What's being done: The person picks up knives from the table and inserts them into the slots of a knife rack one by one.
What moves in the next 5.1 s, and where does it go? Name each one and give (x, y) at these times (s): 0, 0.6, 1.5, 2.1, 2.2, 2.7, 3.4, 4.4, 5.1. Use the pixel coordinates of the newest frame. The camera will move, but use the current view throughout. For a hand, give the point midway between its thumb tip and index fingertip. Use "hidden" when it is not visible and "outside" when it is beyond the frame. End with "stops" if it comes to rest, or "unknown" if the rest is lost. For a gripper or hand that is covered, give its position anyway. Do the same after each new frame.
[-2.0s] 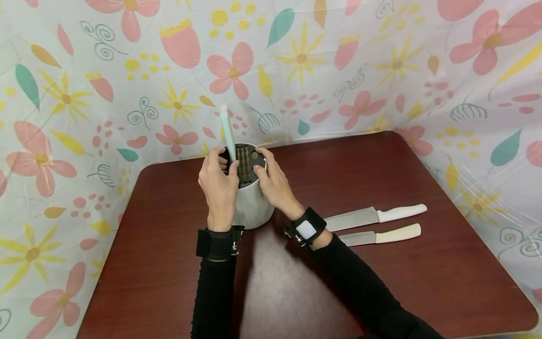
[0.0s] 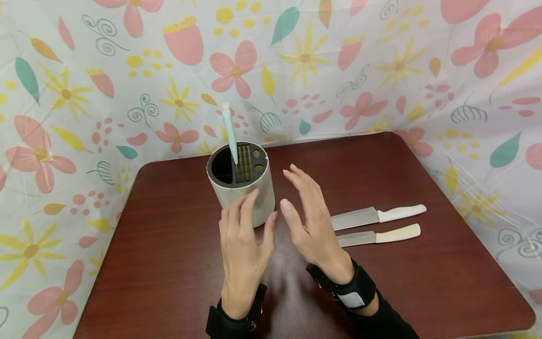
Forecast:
left hand: (275, 203) (280, 220) (292, 240) (298, 243) (298, 244) (300, 245) (307, 252) (326, 258) (331, 265)
right hand: (293, 187) (307, 201) (314, 217) (317, 218) (317, 218) (322, 218) (336, 211) (377, 199) (388, 196)

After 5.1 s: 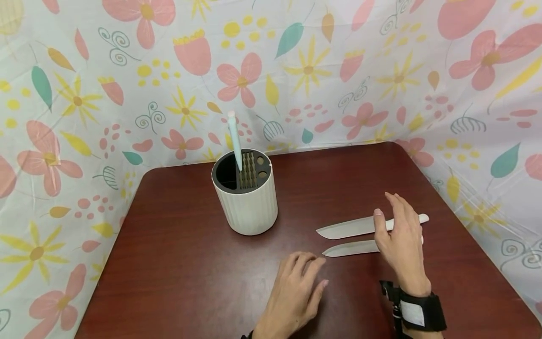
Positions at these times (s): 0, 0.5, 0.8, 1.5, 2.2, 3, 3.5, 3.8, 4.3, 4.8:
left hand: (333, 271) (338, 273) (338, 274) (340, 277) (342, 281) (339, 281) stops
right hand: (390, 202) (397, 199) (397, 198) (398, 201) (414, 206) (420, 218) (424, 211) (425, 210) unknown

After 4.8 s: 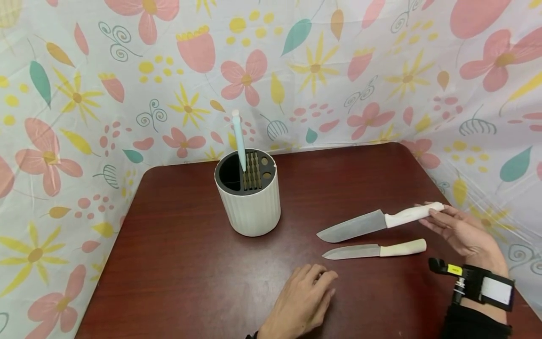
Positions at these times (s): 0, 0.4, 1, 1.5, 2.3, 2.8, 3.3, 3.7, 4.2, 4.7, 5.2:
large white-handled chef's knife: (379, 220) (380, 219) (378, 217) (378, 215) (378, 207) (368, 206) (351, 215) (341, 217) (335, 218) (335, 219) (336, 224)
left hand: (342, 283) (340, 281) (340, 280) (339, 268) (342, 254) (341, 243) (350, 237) (354, 234) (355, 234) (352, 234) (351, 236)
right hand: (437, 211) (440, 207) (439, 199) (440, 193) (436, 186) (422, 186) (399, 195) (381, 201) (369, 207) (359, 214) (347, 226)

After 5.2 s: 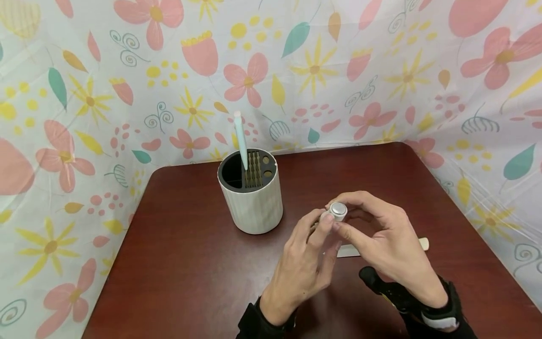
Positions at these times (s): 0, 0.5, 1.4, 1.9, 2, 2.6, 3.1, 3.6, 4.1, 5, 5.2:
large white-handled chef's knife: (330, 218) (326, 222) (312, 221) (308, 222) (307, 222) (294, 227) stops
left hand: (345, 230) (342, 231) (322, 226) (319, 225) (319, 226) (307, 224) (306, 227) stops
right hand: (341, 220) (333, 225) (316, 223) (312, 224) (311, 224) (311, 189) (291, 169) (271, 166) (265, 168) stops

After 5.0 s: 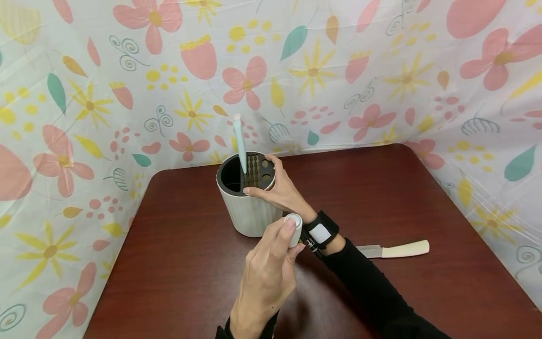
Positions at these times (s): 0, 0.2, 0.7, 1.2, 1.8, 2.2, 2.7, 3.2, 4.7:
large white-handled chef's knife: (294, 234) (292, 234) (279, 229) (269, 224) (262, 221) (259, 221) (261, 215) (258, 214) (255, 211)
left hand: (306, 234) (304, 234) (291, 229) (281, 223) (272, 225) (269, 224) (265, 220) (260, 222) (246, 246)

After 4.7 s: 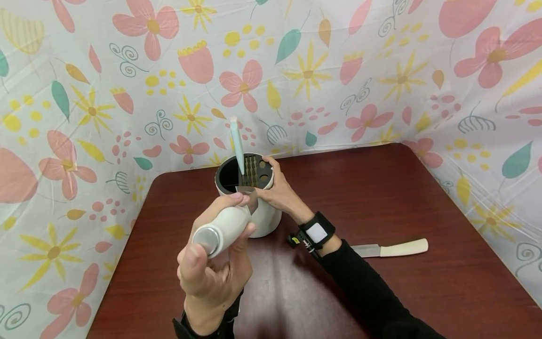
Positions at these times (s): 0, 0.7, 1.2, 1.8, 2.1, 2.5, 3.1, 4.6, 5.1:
large white-handled chef's knife: (241, 209) (240, 188) (241, 172) (244, 160) (245, 157) (244, 155) (242, 153) (240, 152) (243, 146)
left hand: (232, 242) (237, 213) (242, 184) (248, 157) (250, 150) (251, 147) (246, 146) (240, 138) (245, 124)

